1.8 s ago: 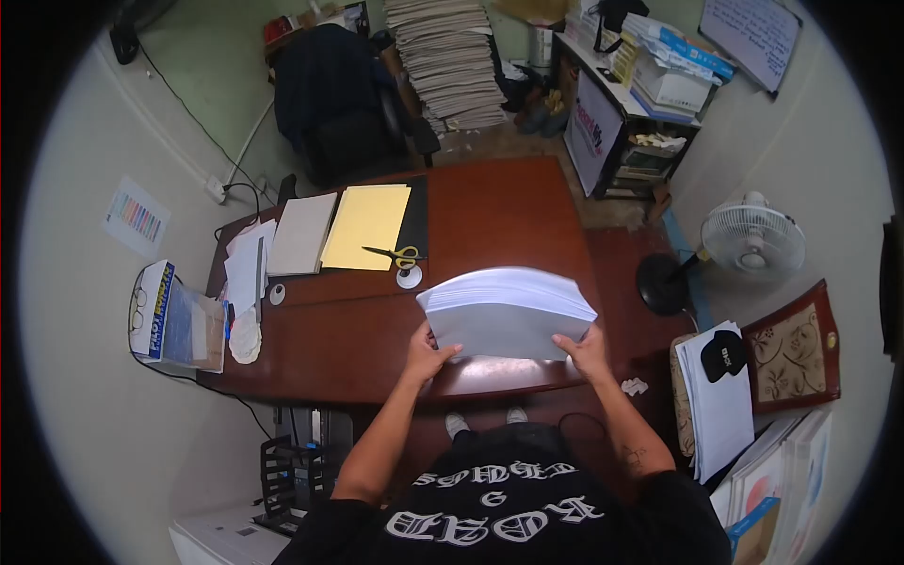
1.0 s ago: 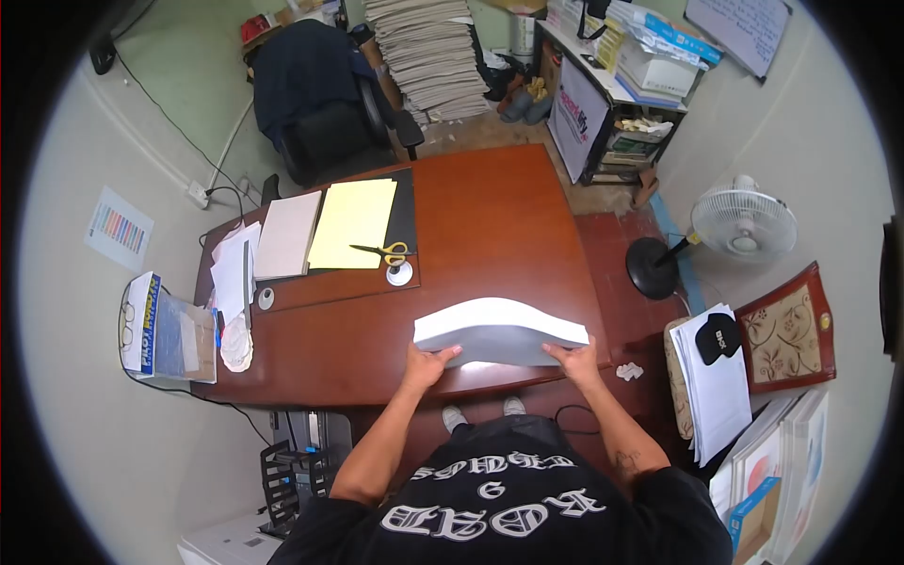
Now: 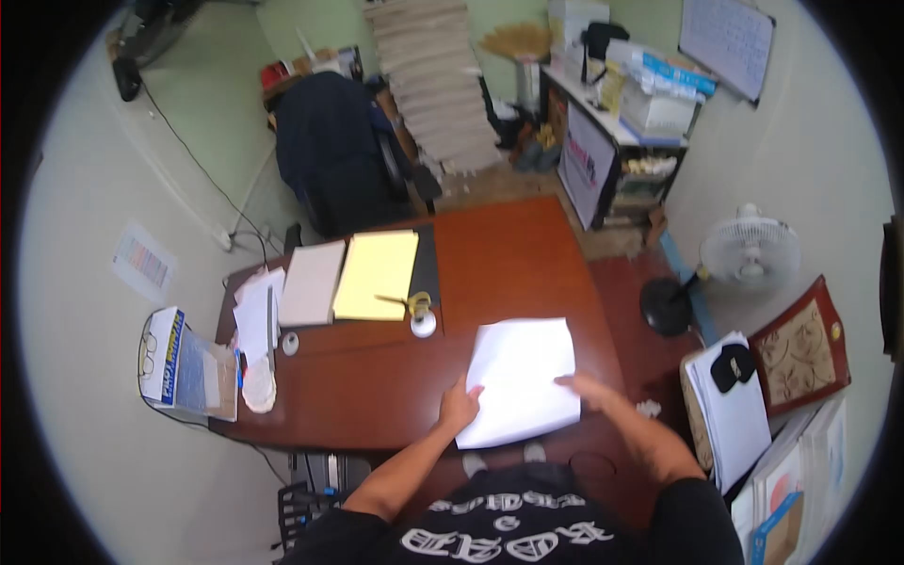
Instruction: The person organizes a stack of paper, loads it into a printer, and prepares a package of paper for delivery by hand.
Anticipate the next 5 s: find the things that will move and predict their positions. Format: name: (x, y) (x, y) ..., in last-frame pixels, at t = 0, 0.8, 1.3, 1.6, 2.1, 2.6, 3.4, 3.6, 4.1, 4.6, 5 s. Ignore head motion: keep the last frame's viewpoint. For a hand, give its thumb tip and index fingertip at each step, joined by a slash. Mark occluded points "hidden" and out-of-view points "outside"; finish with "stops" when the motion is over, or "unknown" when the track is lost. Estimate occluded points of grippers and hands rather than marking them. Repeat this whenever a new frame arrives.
stack of white paper: (520, 381) (520, 375) (525, 383) (512, 342) (515, 362) (512, 362) (518, 388) (520, 384) (518, 378) (500, 362) (499, 371)
left hand: (481, 389)/(466, 379) (477, 383)/(469, 385) (502, 388)/(493, 390) (447, 371)/(454, 366) (474, 383)/(463, 362) (470, 385)/(460, 361) (455, 391)/(483, 401) (495, 409)/(476, 402) (489, 383)/(472, 382) (480, 371)/(478, 371) (470, 394)/(455, 394)
right hand: (554, 380)/(552, 380) (566, 379)/(573, 373) (547, 382)/(549, 385) (578, 360)/(571, 359) (557, 371)/(566, 350) (550, 360)/(557, 342) (548, 405)/(545, 391) (542, 387)/(551, 379) (540, 370)/(542, 366) (534, 382)/(537, 380) (534, 383)/(535, 383)

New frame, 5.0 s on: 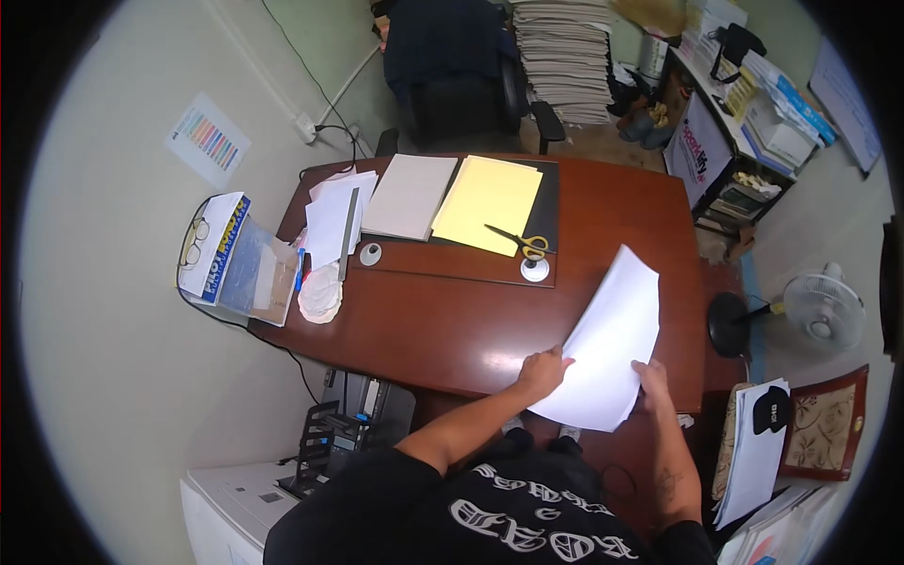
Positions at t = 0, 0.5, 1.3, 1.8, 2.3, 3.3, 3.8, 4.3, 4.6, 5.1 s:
stack of white paper: (605, 343) (610, 352) (654, 307) (664, 322) (653, 332) (629, 359) (626, 358) (637, 354) (643, 355) (656, 340)
left hand: (572, 360)/(553, 354) (600, 357)/(594, 349) (621, 341)/(617, 325) (641, 333)/(631, 311) (623, 349)/(619, 329) (610, 362)/(592, 347) (601, 337)/(592, 338) (611, 347)/(614, 346) (615, 364)/(614, 354) (624, 355)/(615, 324)
right hand: (632, 366)/(630, 365) (614, 355)/(623, 349) (682, 356)/(684, 346) (683, 341)/(693, 322) (672, 352)/(678, 338) (653, 364)/(658, 345) (654, 369)/(659, 349) (666, 367)/(655, 362) (673, 365)/(667, 360) (683, 363)/(692, 341)

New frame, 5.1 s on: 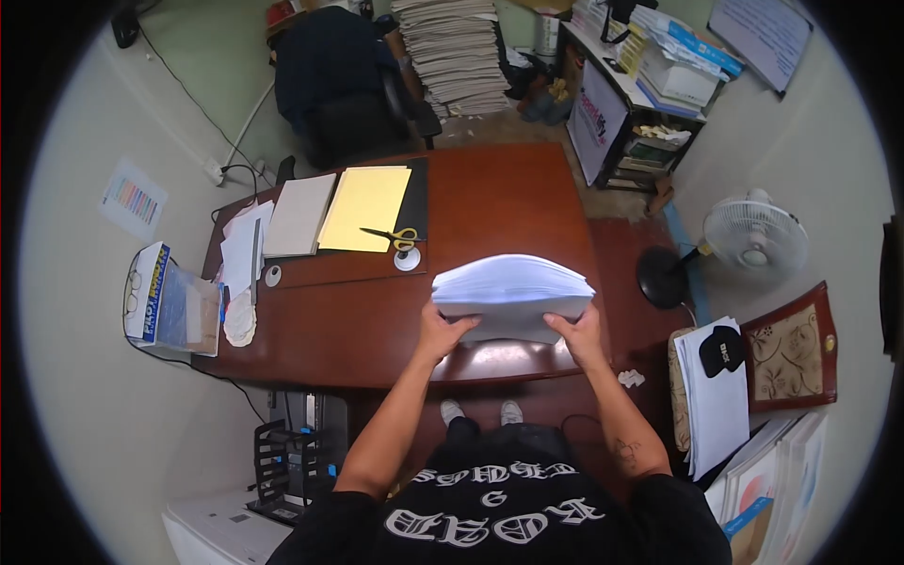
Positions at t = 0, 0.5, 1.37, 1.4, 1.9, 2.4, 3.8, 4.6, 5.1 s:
stack of white paper: (511, 299) (500, 304) (492, 311) (493, 310) (476, 272) (311, 524) hidden outside outside
left hand: (480, 320)/(466, 292) (476, 313)/(464, 290) (462, 320)/(458, 299) (463, 319)/(459, 299) (207, 460)/(313, 381) outside unknown
right hand: (546, 317)/(555, 294) (530, 312)/(540, 293) (506, 331)/(518, 314) (506, 331)/(519, 313) (527, 311)/(502, 278) (365, 524)/(343, 490) outside outside outside

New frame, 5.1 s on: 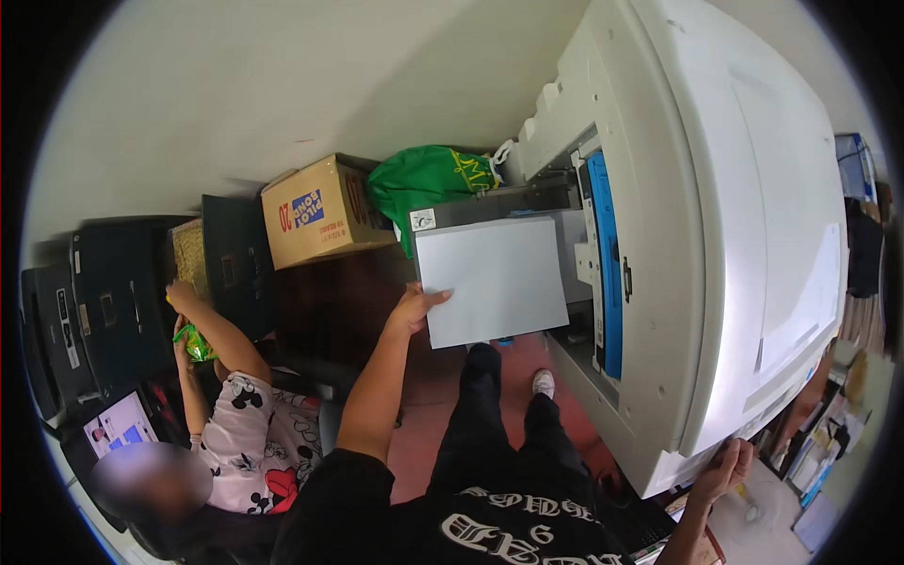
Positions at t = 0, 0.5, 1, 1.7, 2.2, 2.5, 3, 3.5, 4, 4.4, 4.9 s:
stack of white paper: (492, 281) (509, 270) (522, 264) (530, 263) (530, 266) (551, 311) hidden hidden hidden hidden hidden
left hand: (450, 294)/(451, 283) (474, 282)/(474, 272) (481, 269)/(468, 274) (468, 250)/(482, 267) (476, 251)/(482, 253) (519, 369)/(534, 357) (589, 429)/(579, 418) (653, 393)/(645, 396) (735, 332)/(729, 336) (768, 316)/(764, 321) (747, 378)/(741, 377)
right hand: (739, 443)/(726, 453) (738, 441)/(725, 450) (736, 440)/(728, 446) (736, 440)/(727, 450) (744, 444)/(730, 449) (741, 484)/(739, 486) (753, 500)/(748, 502) (833, 400)/(834, 397) unknown

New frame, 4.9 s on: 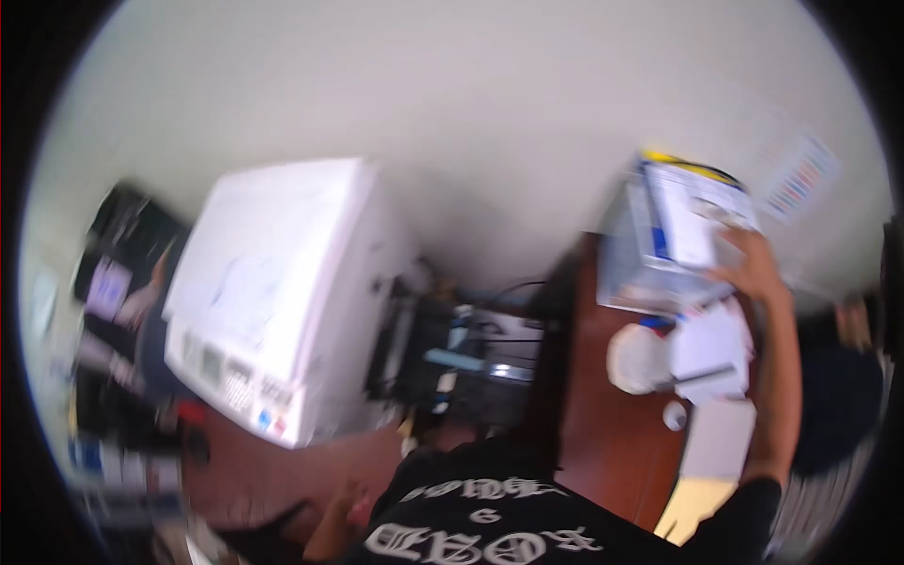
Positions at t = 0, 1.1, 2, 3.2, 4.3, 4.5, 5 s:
left hand: (368, 487)/(366, 483) (253, 466)/(256, 462) (169, 385)/(170, 383) (167, 350)/(170, 335) stops
right hand: (712, 277)/(728, 235) (235, 359)/(246, 316) (243, 335)/(247, 310) (231, 425)/(236, 422) (307, 492)/(318, 496) (308, 506)/(317, 509) (294, 473)/(301, 475)

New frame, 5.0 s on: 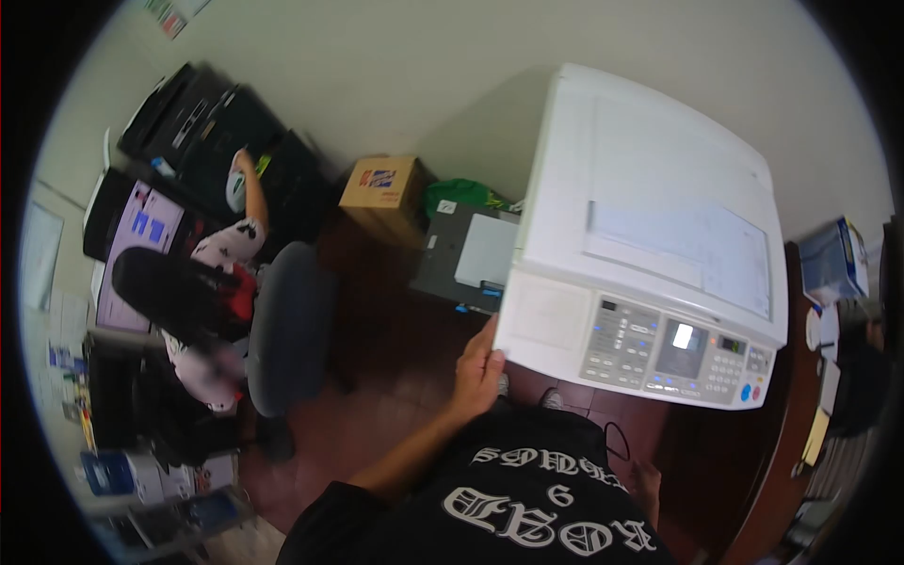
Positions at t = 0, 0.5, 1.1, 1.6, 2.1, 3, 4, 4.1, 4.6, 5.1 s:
left hand: (498, 351)/(496, 320) (427, 310)/(438, 323) (461, 228)/(466, 246) (467, 222)/(474, 238) (426, 255)/(415, 252) (462, 386)/(448, 378) (647, 456)/(641, 453) (642, 480)/(638, 476) outside outside
right hand: (633, 465)/(631, 464) (629, 454)/(627, 457) (500, 530)/(504, 529) (482, 487)/(483, 492) (470, 491)/(467, 493) (462, 546)/(457, 546) outside outside outside outside

